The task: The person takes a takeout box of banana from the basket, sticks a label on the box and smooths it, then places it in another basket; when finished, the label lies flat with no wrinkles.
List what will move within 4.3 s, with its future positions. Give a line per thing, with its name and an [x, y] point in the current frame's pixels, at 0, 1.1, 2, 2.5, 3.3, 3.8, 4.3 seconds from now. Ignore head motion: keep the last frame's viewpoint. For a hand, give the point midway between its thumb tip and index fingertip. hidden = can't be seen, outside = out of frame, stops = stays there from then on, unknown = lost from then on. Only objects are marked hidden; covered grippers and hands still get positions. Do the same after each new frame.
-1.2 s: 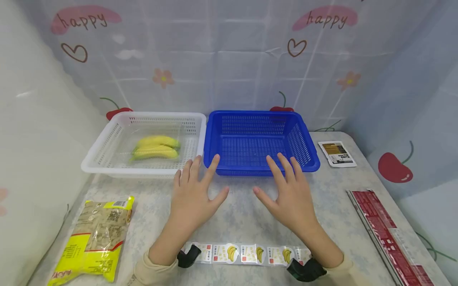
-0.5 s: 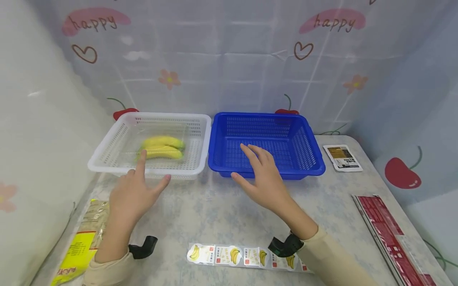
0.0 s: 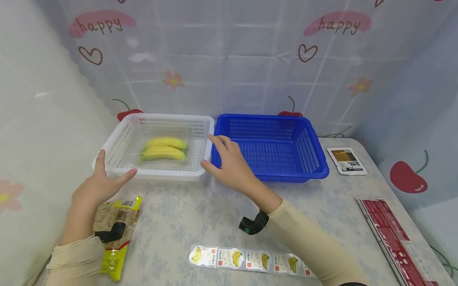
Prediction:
clear plastic box of bananas: [164, 146] [164, 146] [162, 146] [162, 144] [161, 136] [169, 129] [177, 126]
right hand: [206, 148] [177, 137] [179, 138] [180, 134] [183, 124] [192, 117] [204, 113]

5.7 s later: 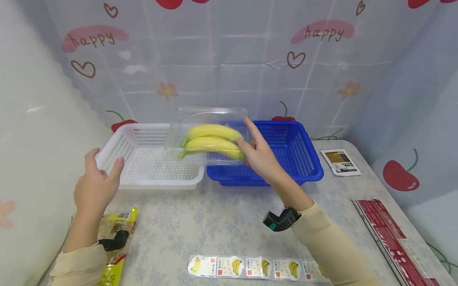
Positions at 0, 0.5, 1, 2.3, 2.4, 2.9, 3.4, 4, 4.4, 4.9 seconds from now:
clear plastic box of bananas: [210, 137] [216, 144] [216, 152] [220, 195] [222, 198] [231, 212] [242, 219] [254, 218] [261, 216] [265, 214]
left hand: [112, 154] [172, 150] [182, 154] [189, 196] [190, 200] [199, 214] [212, 222] [226, 219] [235, 216] [240, 214]
right hand: [242, 127] [250, 133] [252, 142] [261, 187] [262, 191] [270, 206] [280, 214] [291, 215] [298, 215] [302, 213]

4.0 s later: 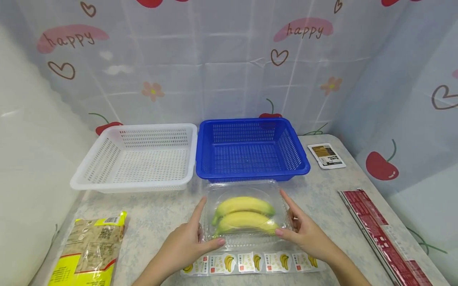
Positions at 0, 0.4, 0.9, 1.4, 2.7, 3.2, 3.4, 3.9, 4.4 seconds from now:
clear plastic box of bananas: [243, 214] [251, 212] [254, 209] stops
left hand: [216, 217] [225, 214] [230, 211] [230, 211] [222, 212] [196, 224] [192, 237] [189, 259] [190, 263]
right hand: [280, 209] [287, 209] [291, 207] [291, 206] [295, 204] [274, 220] [255, 233] [212, 266] [201, 263]

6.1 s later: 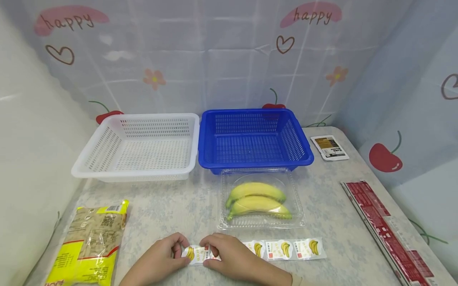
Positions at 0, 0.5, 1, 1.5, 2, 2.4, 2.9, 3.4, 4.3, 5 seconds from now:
white banana label sticker: [197, 254] [197, 255] [197, 254] [192, 250] [192, 249] [193, 251] [199, 243] [214, 230] [251, 193] [258, 187]
left hand: [193, 254] [193, 254] [192, 252] [186, 248] [187, 242] [189, 245] [195, 240] [212, 227] [247, 191] [254, 183]
right hand: [203, 255] [202, 255] [203, 255] [200, 252] [200, 249] [201, 250] [206, 244] [222, 227] [258, 192] [264, 185]

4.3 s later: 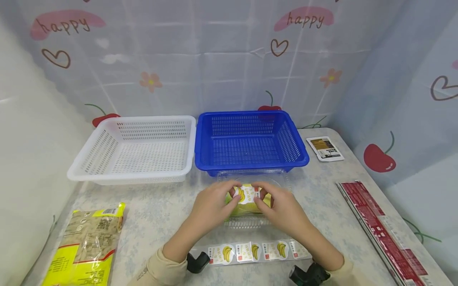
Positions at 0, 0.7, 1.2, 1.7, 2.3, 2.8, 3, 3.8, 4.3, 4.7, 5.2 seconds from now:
left hand: [244, 192] [250, 184] [250, 186] [249, 187] [247, 190] [249, 191] [249, 191] [248, 192] [248, 194] [239, 196] [226, 200]
right hand: [254, 193] [260, 185] [261, 187] [261, 187] [264, 191] [262, 189] [262, 189] [264, 190] [269, 187] [287, 177] [308, 155]

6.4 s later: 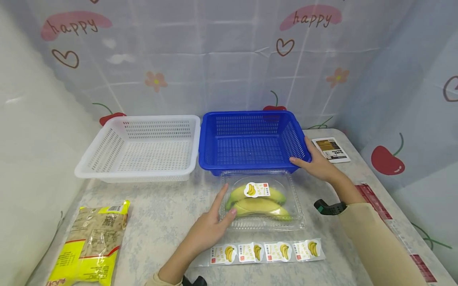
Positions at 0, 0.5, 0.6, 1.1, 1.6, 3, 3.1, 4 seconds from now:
clear plastic box of bananas: [258, 200] [259, 201] [258, 202] [257, 207] [256, 212] [246, 148] [246, 143] [254, 134]
white banana label sticker: [257, 190] [256, 191] [256, 191] [254, 197] [253, 203] [242, 136] [243, 131] [252, 123]
left hand: [234, 197] [233, 199] [232, 199] [229, 203] [223, 209] [209, 144] [211, 139] [230, 125]

